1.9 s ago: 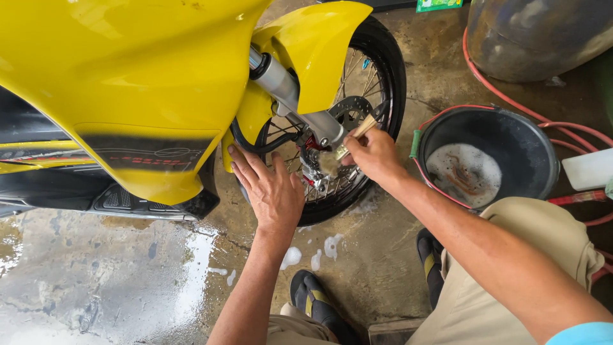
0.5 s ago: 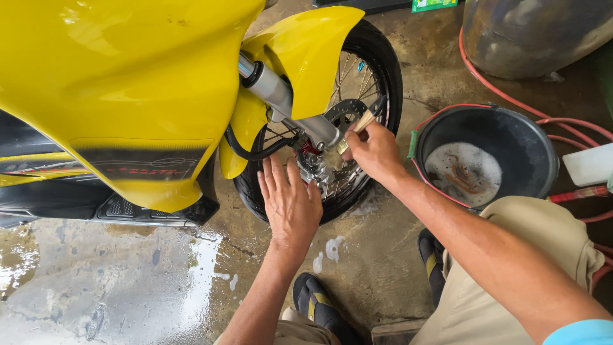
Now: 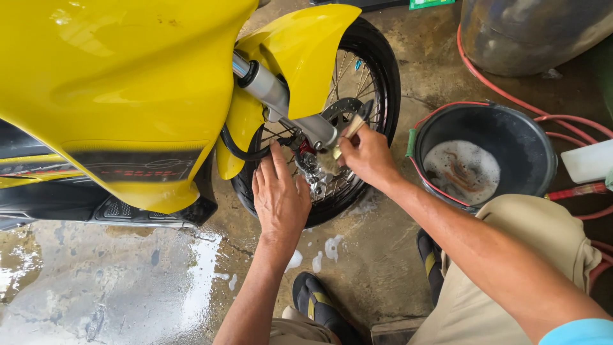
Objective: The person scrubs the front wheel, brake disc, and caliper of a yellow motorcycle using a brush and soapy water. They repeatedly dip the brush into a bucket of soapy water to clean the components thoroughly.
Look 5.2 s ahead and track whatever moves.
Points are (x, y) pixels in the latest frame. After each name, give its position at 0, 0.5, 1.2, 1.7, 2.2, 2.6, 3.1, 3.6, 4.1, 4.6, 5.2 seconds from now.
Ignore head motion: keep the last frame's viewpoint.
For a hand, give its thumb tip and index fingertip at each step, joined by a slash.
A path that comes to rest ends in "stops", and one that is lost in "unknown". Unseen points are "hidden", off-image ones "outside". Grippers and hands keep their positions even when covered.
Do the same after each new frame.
wooden-handled paintbrush with black tip: (349, 133) (351, 132) (347, 151) (343, 173) (335, 197) (335, 191) (345, 175) (343, 181) (358, 161) (359, 157) (356, 157)
left hand: (299, 179)/(271, 144) (302, 176)/(276, 145) (301, 169)/(286, 146) stops
right hand: (342, 144)/(340, 140) (343, 140)/(339, 134) (341, 156)/(337, 152) (335, 172)/(337, 168) (329, 201)/(334, 201) (334, 196)/(332, 195) (340, 180)/(338, 176) (342, 188)/(342, 185) (350, 165)/(344, 159) (353, 162)/(349, 155) (351, 160)/(351, 152)

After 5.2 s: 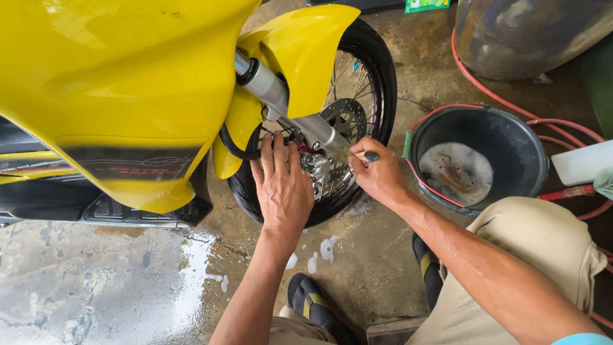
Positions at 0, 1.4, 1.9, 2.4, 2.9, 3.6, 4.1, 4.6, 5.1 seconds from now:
wooden-handled paintbrush with black tip: (355, 155) (335, 166) (344, 163) (337, 191) (336, 191) (338, 183) (354, 172) (434, 138) (462, 153)
left hand: (304, 175)/(291, 145) (301, 175)/(289, 146) (301, 175)/(288, 147) (303, 177)/(290, 147) (303, 178)/(290, 147) (309, 181)/(299, 151) (329, 191)/(320, 160) (377, 184)/(375, 155) (451, 174)/(447, 165)
right hand: (350, 158)/(350, 150) (325, 167)/(322, 165) (341, 165)/(343, 167) (335, 196)/(335, 193) (333, 193)/(331, 192) (332, 185)/(328, 183) (348, 177)/(350, 175) (431, 150)/(437, 142) (444, 158)/(447, 158)

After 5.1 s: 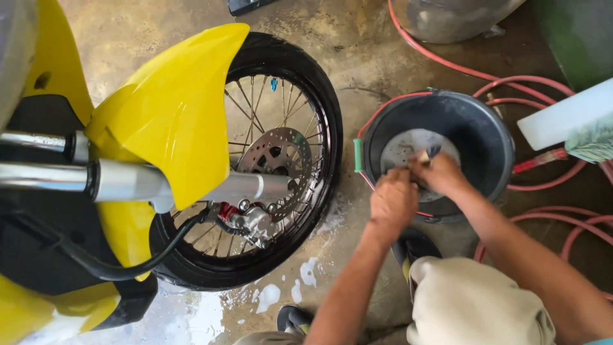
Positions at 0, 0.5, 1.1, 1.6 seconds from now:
wooden-handled paintbrush with black tip: (425, 157) (425, 163) (430, 174) (440, 176)
right hand: (407, 166)/(412, 163) (418, 169)/(422, 169) (425, 182)/(432, 182) (434, 181)/(432, 176)

